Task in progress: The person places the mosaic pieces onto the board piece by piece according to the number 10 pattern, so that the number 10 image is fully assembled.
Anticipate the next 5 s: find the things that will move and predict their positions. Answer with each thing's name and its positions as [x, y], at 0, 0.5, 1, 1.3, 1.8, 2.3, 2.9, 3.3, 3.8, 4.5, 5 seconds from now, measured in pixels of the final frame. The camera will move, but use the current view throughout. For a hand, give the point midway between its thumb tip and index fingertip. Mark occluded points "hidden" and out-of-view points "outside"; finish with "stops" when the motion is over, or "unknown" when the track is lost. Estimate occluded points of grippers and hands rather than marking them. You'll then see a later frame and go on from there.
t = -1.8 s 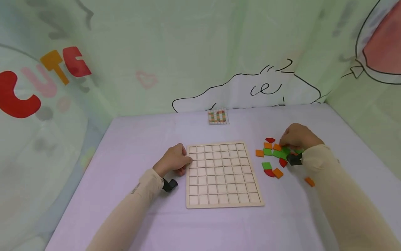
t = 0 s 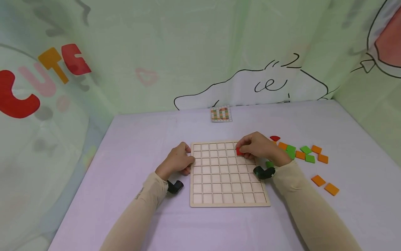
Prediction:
orange square tile: [272, 144] [272, 144] [272, 144] [272, 144] [272, 144] [270, 145] [257, 140] [246, 143] [236, 146] [233, 150] [232, 151]
right hand: [247, 149] [248, 150] [269, 138] [282, 139] [281, 145] [281, 145] [267, 136] [257, 140] [245, 144] [243, 148] [241, 148]

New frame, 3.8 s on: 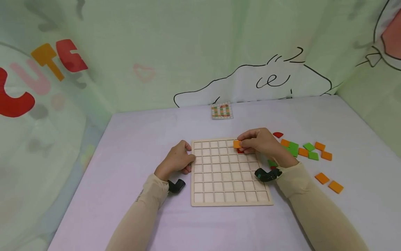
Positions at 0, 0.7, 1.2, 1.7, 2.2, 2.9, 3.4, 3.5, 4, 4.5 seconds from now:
red quarter-circle tile: [278, 135] [278, 135] [278, 135] [278, 135] [278, 134] [277, 133] [272, 133] [271, 134] [265, 134] [240, 139]
right hand: [247, 142] [244, 146] [243, 146] [243, 146] [258, 134] [287, 136] [285, 135] [284, 133] [273, 132] [249, 137]

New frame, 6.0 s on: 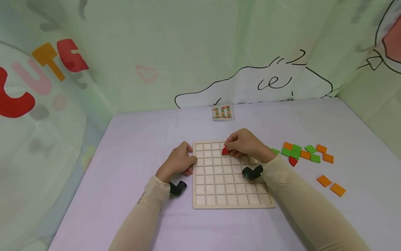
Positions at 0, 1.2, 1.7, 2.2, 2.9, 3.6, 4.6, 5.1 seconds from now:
green square tile: [276, 151] [276, 151] [276, 151] [273, 152] [271, 153] [253, 152] [246, 159] [245, 159]
right hand: [234, 147] [236, 148] [265, 139] [281, 152] [280, 152] [262, 149] [255, 154] [255, 155]

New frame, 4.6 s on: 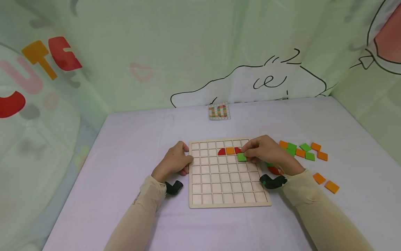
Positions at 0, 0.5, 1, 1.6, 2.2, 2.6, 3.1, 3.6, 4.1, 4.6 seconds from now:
green square tile: [282, 150] [282, 150] [282, 150] [282, 150] [282, 150] [280, 151] [273, 151] [261, 147] [245, 151] [232, 153]
right hand: [251, 153] [251, 154] [250, 154] [274, 146] [292, 149] [290, 152] [284, 149] [271, 144] [255, 146] [242, 149]

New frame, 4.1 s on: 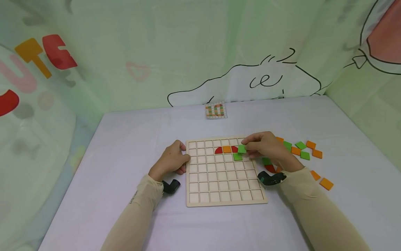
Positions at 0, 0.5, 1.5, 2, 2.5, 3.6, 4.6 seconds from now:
green square tile: [242, 149] [229, 152] [221, 156] stops
right hand: [251, 145] [239, 148] [230, 152] [230, 152] [232, 152] [263, 146] [263, 146]

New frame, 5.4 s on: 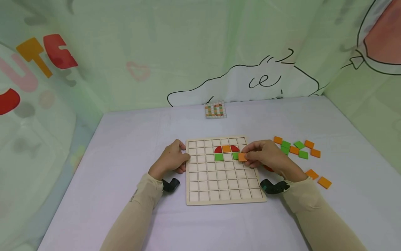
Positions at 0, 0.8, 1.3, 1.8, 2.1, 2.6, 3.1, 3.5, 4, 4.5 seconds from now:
orange square tile: [242, 157] [240, 163] stops
orange square tile: [278, 140] [278, 140] [278, 140] [278, 140] [278, 140] [277, 140] [275, 141] [268, 142] [257, 145] [242, 151]
right hand: [252, 154] [249, 159] [249, 159] [256, 153] [276, 140] [286, 139] [284, 142] [278, 141] [266, 141] [251, 149]

